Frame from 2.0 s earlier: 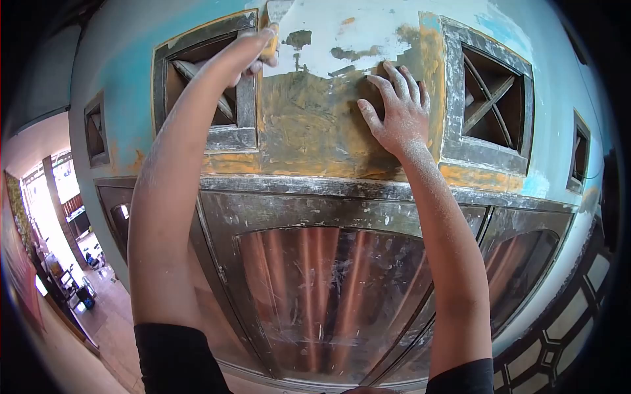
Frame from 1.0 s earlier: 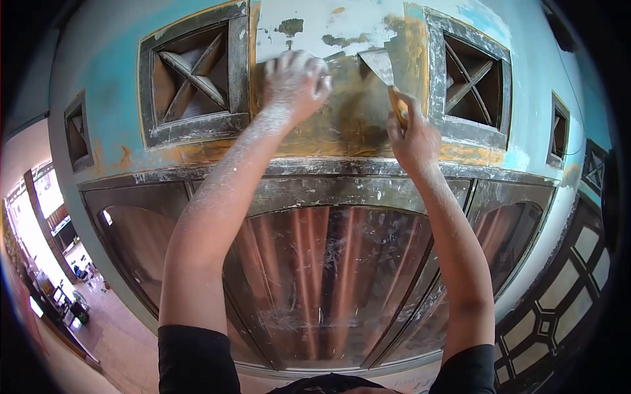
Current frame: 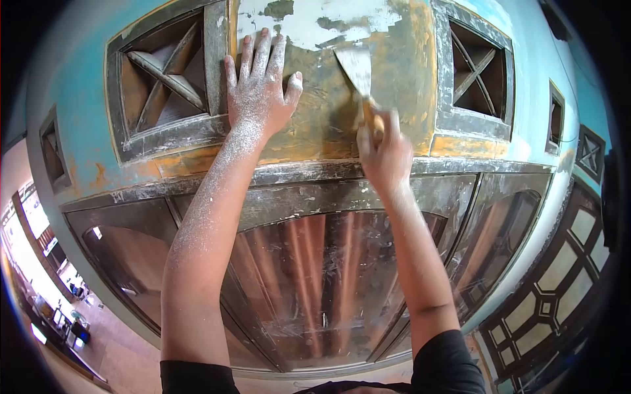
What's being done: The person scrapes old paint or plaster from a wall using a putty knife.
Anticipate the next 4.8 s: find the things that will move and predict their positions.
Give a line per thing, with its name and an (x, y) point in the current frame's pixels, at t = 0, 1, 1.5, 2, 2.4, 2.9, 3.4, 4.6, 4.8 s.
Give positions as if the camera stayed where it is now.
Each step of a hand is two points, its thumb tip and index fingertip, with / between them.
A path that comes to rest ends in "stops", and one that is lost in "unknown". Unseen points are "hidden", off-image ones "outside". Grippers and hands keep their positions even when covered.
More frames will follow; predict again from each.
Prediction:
putty knife with yellow handle: (365, 95) (338, 74) (330, 85) (382, 88) (402, 78) (404, 58) (389, 13) (330, 9) (326, 0)
right hand: (361, 128)/(373, 110) (339, 104)/(352, 87) (332, 112)/(344, 96) (380, 112)/(392, 99) (398, 100)/(411, 85) (400, 94)/(411, 74) (393, 43)/(401, 29) (337, 39)/(343, 21) (336, 30)/(342, 13)

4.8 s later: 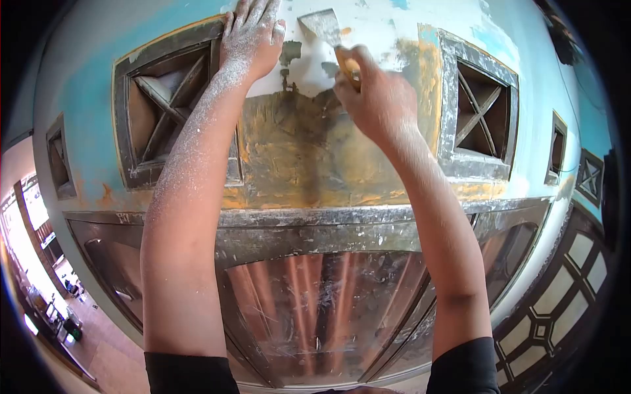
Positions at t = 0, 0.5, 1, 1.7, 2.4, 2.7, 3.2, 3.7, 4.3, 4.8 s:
putty knife with yellow handle: (335, 46) (336, 46) (350, 14) (436, 22) (463, 33) (472, 17) (483, 13) (482, 14) outside outside
right hand: (343, 81)/(350, 60) (341, 79)/(349, 59) (353, 43)/(362, 25) (439, 44)/(447, 35) (465, 47)/(471, 39) (476, 31)/(479, 26) (485, 21)/(487, 21) (483, 22)/(485, 19) outside outside

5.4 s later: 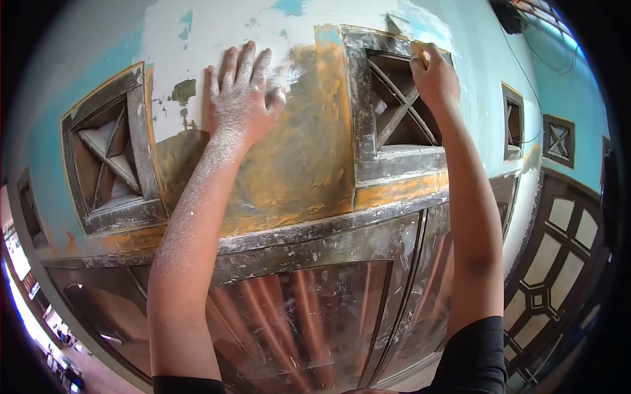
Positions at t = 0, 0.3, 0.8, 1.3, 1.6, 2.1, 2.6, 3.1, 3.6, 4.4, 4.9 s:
putty knife with yellow handle: (411, 39) (384, 36) (378, 15) (347, 31) (329, 18) (294, 159) (283, 206) (276, 228) (238, 230) (180, 195) (166, 167)
left hand: (273, 87)/(264, 49) (272, 86)/(264, 49) (275, 88)/(264, 50) (283, 106)/(271, 64) (276, 160)/(284, 120) (227, 169)/(211, 129) (229, 194)/(210, 156) (230, 218)/(216, 183) (242, 247)/(249, 235) (179, 201)/(190, 205) (170, 171)/(178, 193)
right hand: (413, 55)/(419, 47) (385, 56)/(391, 49) (379, 22)/(386, 13) (352, 57)/(359, 45) (326, 33)/(338, 21) (293, 194)/(300, 166) (279, 234)/(289, 208) (272, 259)/(281, 234) (248, 269)/(249, 237) unknown

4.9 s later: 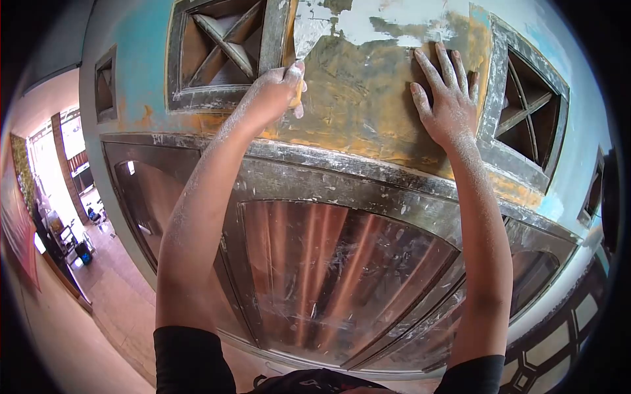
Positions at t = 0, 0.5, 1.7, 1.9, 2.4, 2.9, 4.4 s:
putty knife with yellow handle: (300, 60) (297, 76) (307, 36) (313, 25) (303, 3) (304, 9) (359, 2)
left hand: (306, 63)/(300, 90) (297, 81)/(296, 92) (311, 45)/(305, 19) (312, 40)/(302, 22) (302, 21)/outside (309, 28)/(290, 1) (354, 31)/(344, 5)

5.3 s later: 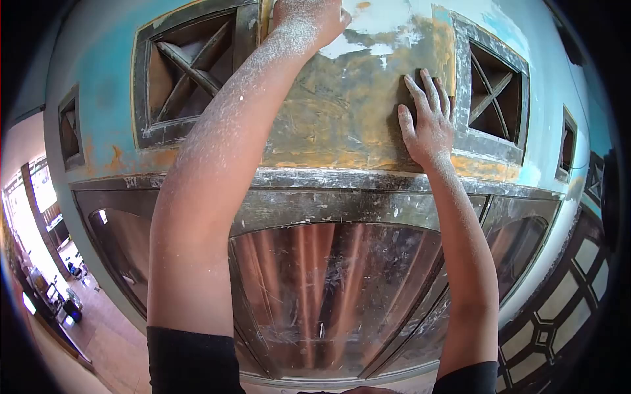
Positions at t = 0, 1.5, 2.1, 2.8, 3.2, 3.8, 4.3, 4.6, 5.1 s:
putty knife with yellow handle: hidden hidden outside (296, 106) (298, 114) (302, 105) (262, 112) (268, 107) (273, 111)
left hand: (339, 17)/outside outside outside (295, 140)/(292, 108) (294, 146)/(292, 117) (303, 138)/(297, 111) (267, 139)/(255, 119) (276, 135)/(262, 112) (282, 143)/(267, 117)

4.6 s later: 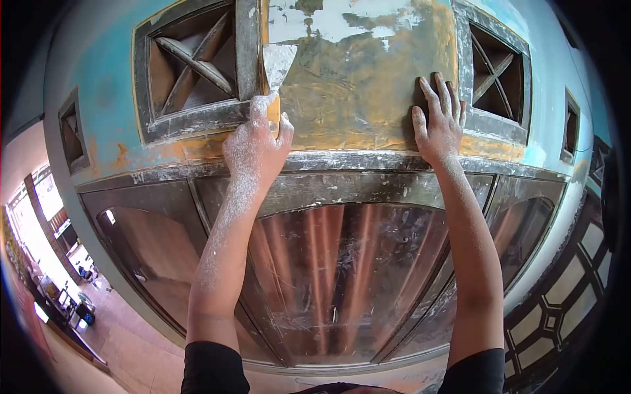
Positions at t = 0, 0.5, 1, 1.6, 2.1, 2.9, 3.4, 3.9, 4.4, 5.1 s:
putty knife with yellow handle: (274, 93) (279, 96) (301, 121) (421, 100) (436, 16) outside hidden hidden hidden hidden
left hand: (283, 119)/(267, 98) (289, 127)/(273, 102) (308, 149)/(293, 126) (390, 154)/(392, 121) (348, 62)/(353, 24) unknown
right hand: (416, 107)/(422, 78) (418, 110)/(423, 81) (409, 138)/(423, 109) (416, 119)/(404, 126) (442, 35)/(438, 32) (451, 5)/outside outside outside outside outside

